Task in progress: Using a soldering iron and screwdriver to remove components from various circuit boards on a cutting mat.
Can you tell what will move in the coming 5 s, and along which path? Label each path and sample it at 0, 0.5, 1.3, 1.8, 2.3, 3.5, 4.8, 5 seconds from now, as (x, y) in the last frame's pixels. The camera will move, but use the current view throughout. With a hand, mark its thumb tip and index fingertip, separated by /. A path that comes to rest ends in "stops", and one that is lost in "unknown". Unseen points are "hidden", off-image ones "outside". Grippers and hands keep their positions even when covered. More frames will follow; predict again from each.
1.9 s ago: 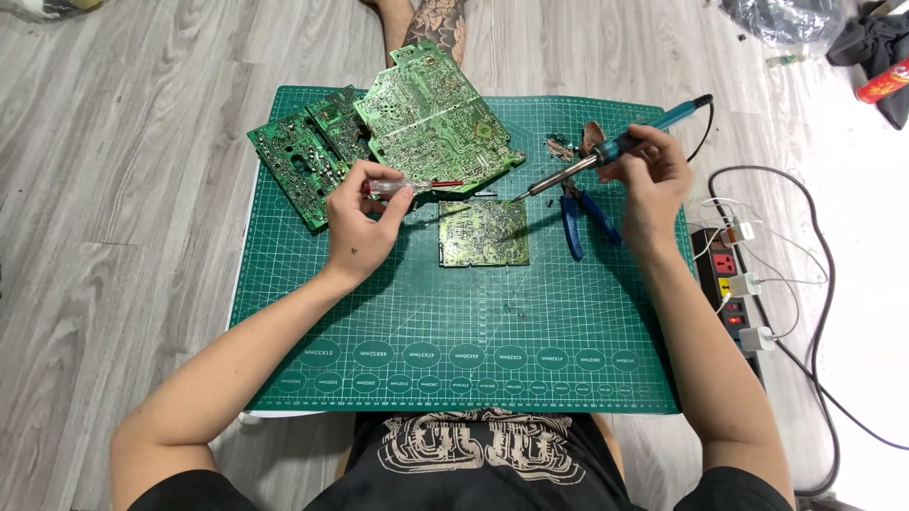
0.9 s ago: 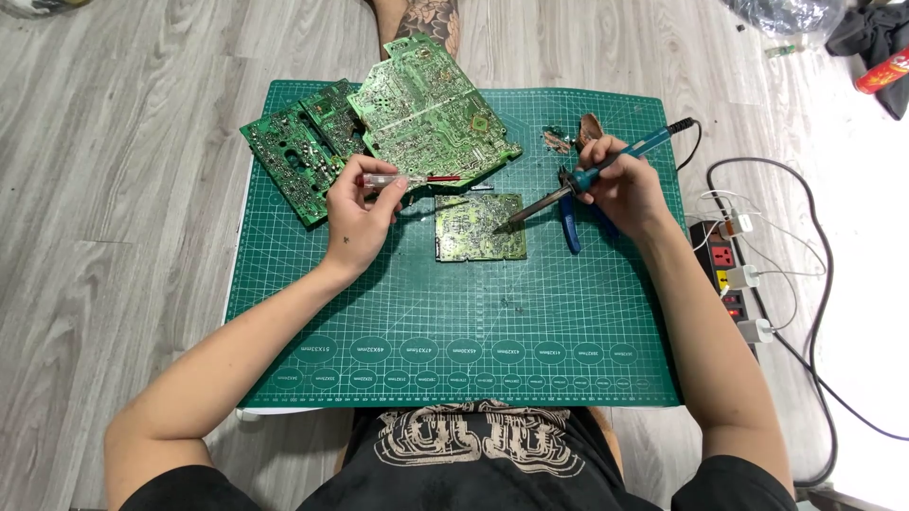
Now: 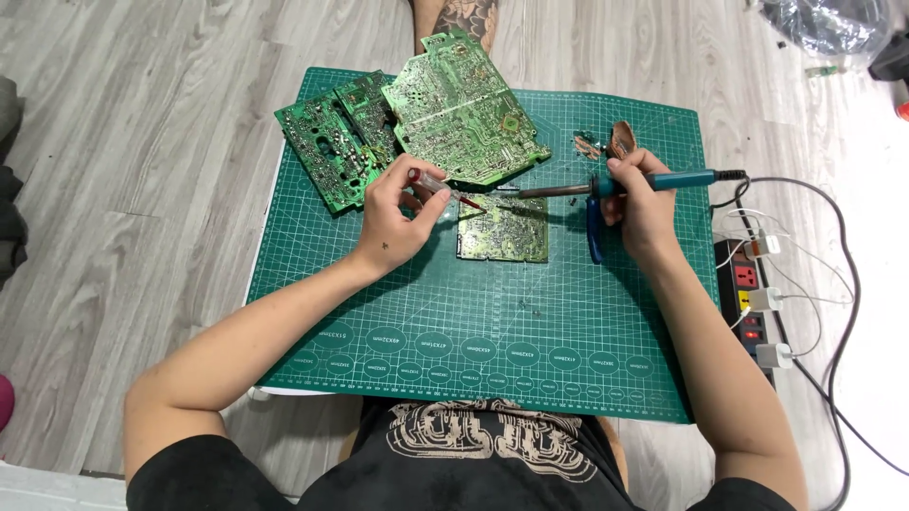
teal soldering iron: (608, 186) (627, 181) stops
right hand: (612, 158)/(619, 177) (634, 146)/(639, 170) (627, 149)/(636, 170) stops

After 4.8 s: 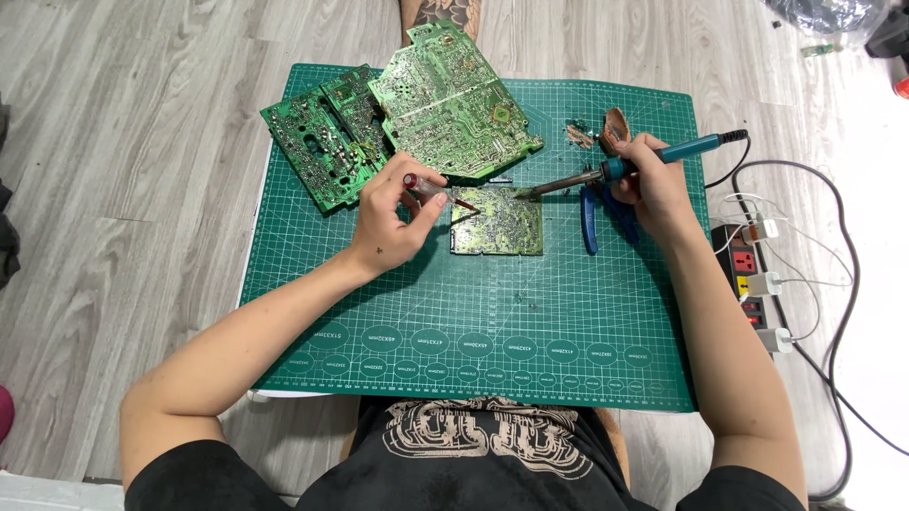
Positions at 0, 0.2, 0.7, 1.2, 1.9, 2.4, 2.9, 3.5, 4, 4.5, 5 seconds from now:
teal soldering iron: (618, 169) (619, 168) (618, 168) (621, 165) (623, 165) (626, 165) (627, 164) (629, 166) (628, 167) (629, 168) (637, 166)
right hand: (616, 141)/(632, 164) (617, 141)/(631, 165) (617, 139)/(632, 163) (620, 136)/(633, 161) (624, 138)/(637, 159) (628, 137)/(644, 159) (627, 136)/(642, 156) (630, 141)/(646, 160) (630, 142)/(647, 161) (629, 141)/(645, 161) (640, 140)/(651, 159)

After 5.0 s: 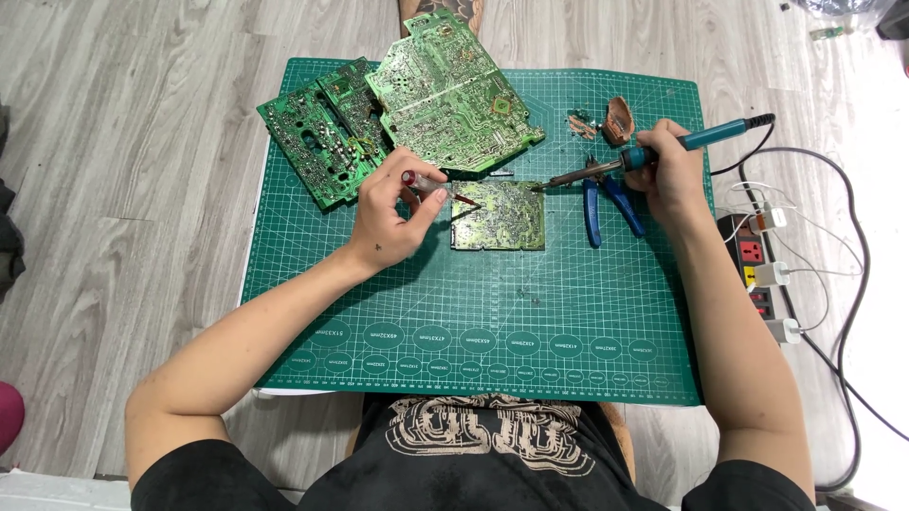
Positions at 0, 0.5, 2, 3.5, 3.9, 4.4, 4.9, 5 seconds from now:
teal soldering iron: (639, 158) (638, 158) (668, 124) (642, 139) stops
right hand: (641, 131)/(653, 151) (640, 131)/(652, 151) (709, 108)/(682, 127) (720, 331)/(729, 352) (683, 323)/(698, 331) (677, 345)/(686, 336) (668, 300)/(677, 276) (667, 300)/(676, 274)

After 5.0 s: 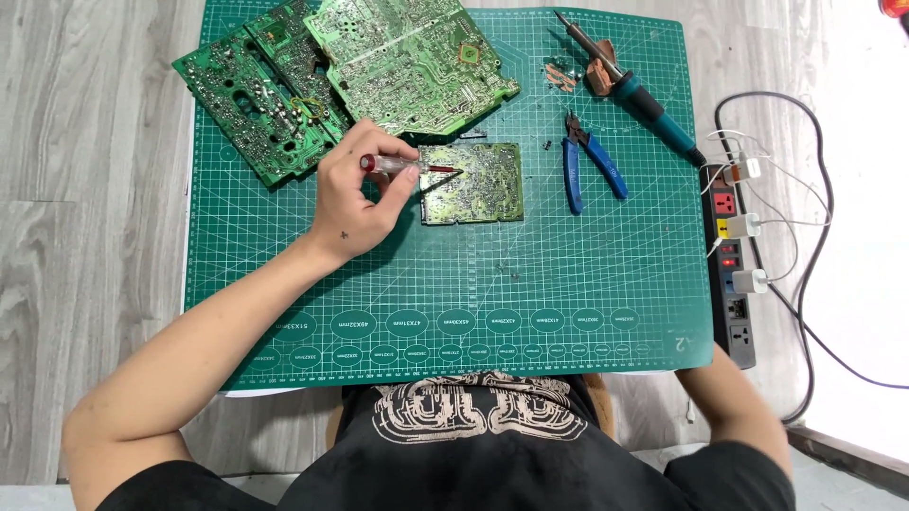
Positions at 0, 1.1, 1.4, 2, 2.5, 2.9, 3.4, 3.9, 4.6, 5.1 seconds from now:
black smartphone: hidden (770, 186) (626, 121) (594, 142) (592, 142) (597, 144) (602, 140) (602, 143) (607, 145) (611, 144)
right hand: (646, 263)/(654, 234) (874, 202)/(756, 151) (669, 205)/(612, 89) (586, 201)/(574, 159) (588, 215)/(579, 159) (599, 213)/(580, 157) (636, 185)/(587, 147) (601, 183)/(585, 154) (623, 188)/(591, 149) (643, 178)/(596, 147)

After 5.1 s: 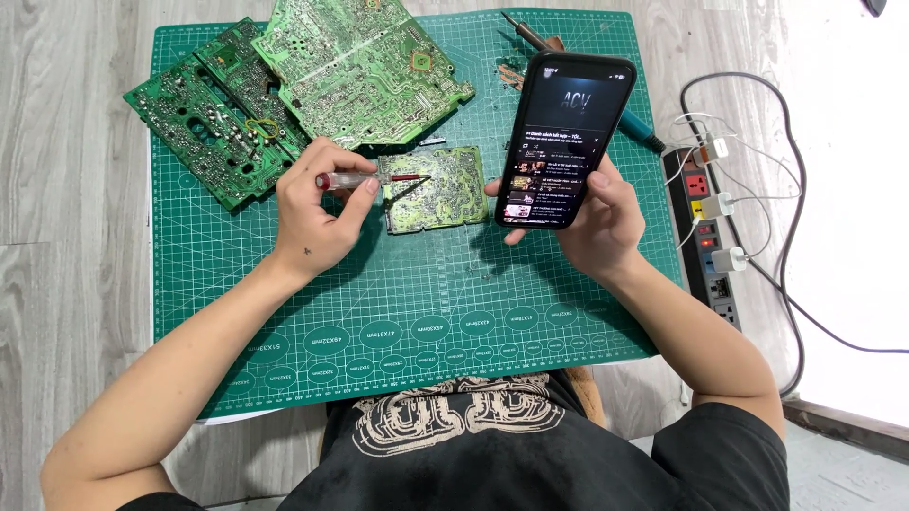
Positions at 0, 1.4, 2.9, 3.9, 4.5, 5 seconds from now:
teal soldering iron: (631, 124) (631, 124) (631, 124) (584, 33) (568, 83) (536, 105)
red and clear screwdriver: (374, 179) (367, 177) (374, 173) (362, 172) (337, 169) (348, 177)
black smartphone: (564, 142) (804, 164) hidden hidden hidden hidden
left hand: (372, 172)/(371, 170) (367, 180)/(364, 176) (375, 173)/(372, 170) (360, 166)/(364, 163) (334, 160)/(343, 159) (344, 170)/(353, 167)
right hand: (598, 173)/(551, 146) (839, 203)/(799, 154) (666, 242)/(659, 241) (595, 51)/(597, 25) (585, 52)/(592, 37) (542, 72)/(560, 69)

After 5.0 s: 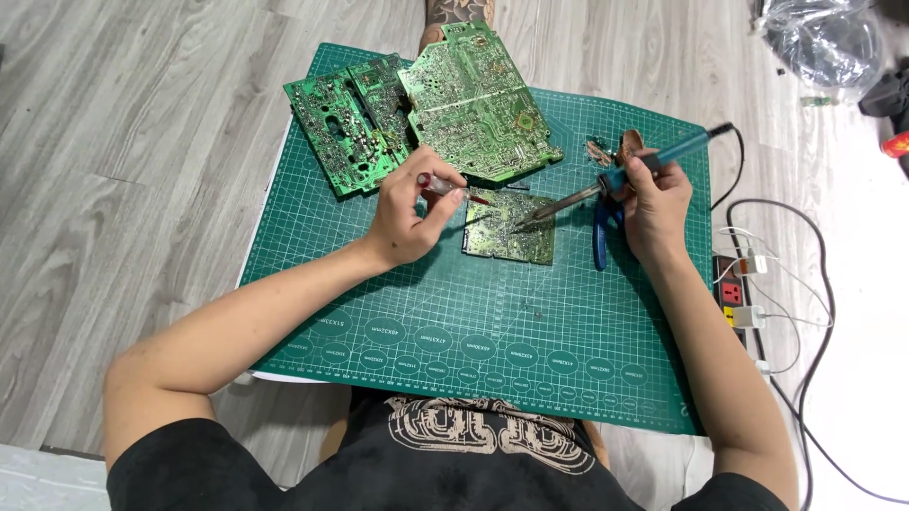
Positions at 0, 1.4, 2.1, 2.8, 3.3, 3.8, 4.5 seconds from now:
teal soldering iron: (616, 179) (599, 195) (612, 193) (605, 197) stops
right hand: (625, 156)/(638, 158) (611, 176)/(617, 183) (611, 174)/(622, 185) stops

